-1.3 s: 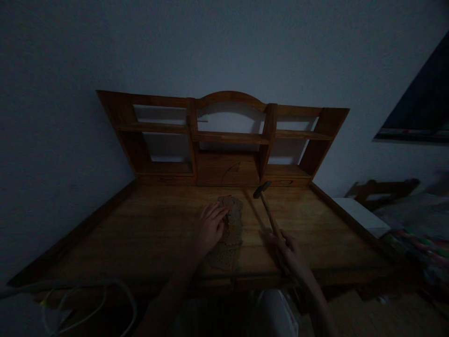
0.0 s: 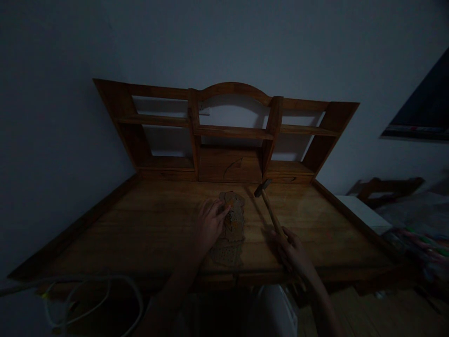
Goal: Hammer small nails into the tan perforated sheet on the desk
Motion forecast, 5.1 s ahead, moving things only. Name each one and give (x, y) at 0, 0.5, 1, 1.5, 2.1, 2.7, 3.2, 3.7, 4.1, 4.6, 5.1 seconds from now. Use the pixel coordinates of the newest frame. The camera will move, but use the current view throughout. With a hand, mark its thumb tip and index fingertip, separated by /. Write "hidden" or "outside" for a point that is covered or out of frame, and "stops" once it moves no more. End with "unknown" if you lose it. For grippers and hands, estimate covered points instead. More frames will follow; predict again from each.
small metal nail: hidden hidden hidden hidden hidden hidden (225, 190) (228, 198) (230, 200) (230, 203) (229, 205)
left hand: (220, 217)/(233, 207) (221, 218)/(235, 208) (221, 219)/(233, 204) (222, 209)/(228, 199) (231, 200)/(237, 199) (233, 198)/(237, 212) (226, 191)/(226, 189) (229, 199)/(227, 197) (230, 201)/(228, 203) (230, 204)/(228, 204) (230, 205)/(227, 206)

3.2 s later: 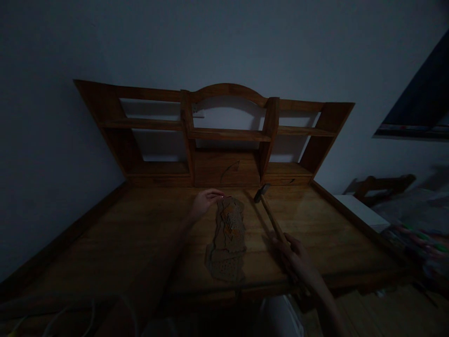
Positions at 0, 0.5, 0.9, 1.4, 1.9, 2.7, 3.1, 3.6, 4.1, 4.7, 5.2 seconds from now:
wooden-handled hammer: (275, 226) (275, 225) (274, 225) (274, 225) (271, 226) (247, 235) (243, 237) (246, 238) (271, 220) (293, 220) (297, 222)
small metal nail: (222, 197) (227, 204) (228, 207) (228, 210) (228, 213) (224, 213) hidden hidden hidden hidden hidden
left hand: (224, 197)/(224, 195) (227, 206)/(225, 204) (229, 208)/(227, 210) (229, 211)/(227, 211) (228, 213)/(225, 214) (224, 214)/(224, 214) (224, 216)/(225, 214) (225, 217)/(225, 216) (225, 216)/(226, 215) (217, 202)/(218, 200) (234, 268)/(221, 227)
right hand: (277, 238)/(276, 237) (275, 238)/(276, 237) (274, 238)/(273, 238) (274, 238)/(273, 238) (272, 243)/(270, 241) (251, 252)/(253, 248) (249, 253)/(249, 251) (249, 256)/(252, 249) (275, 242)/(275, 239) (293, 231)/(291, 234) (304, 236)/(299, 247)

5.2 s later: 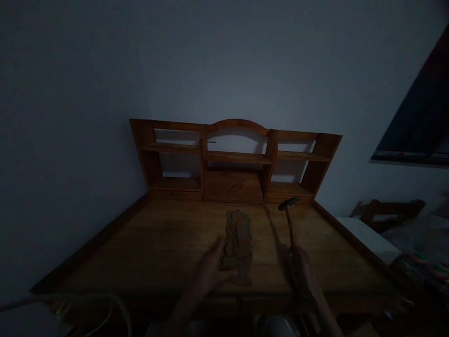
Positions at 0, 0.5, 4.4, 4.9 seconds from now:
wooden-handled hammer: (291, 234) (332, 239) (325, 247) (325, 247)
tan perforated sheet: (238, 245) (286, 240) (293, 234) (293, 234)
left hand: (237, 276)/(227, 238) (296, 265)/(277, 232) unknown
right hand: (297, 246)/(293, 258) (335, 253)/(337, 260) (411, 307)/(417, 285) unknown

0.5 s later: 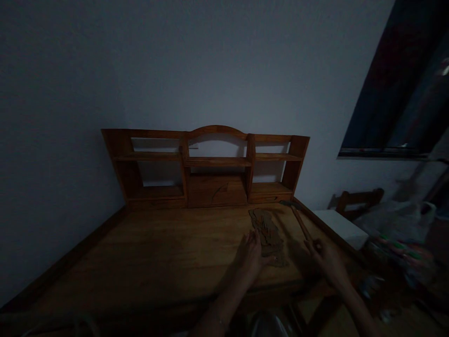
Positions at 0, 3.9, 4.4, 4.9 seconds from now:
wooden-handled hammer: (304, 230) (299, 238) stops
tan perforated sheet: (267, 237) (274, 231) stops
right hand: (307, 243)/(310, 249) (356, 277)/(360, 259) unknown

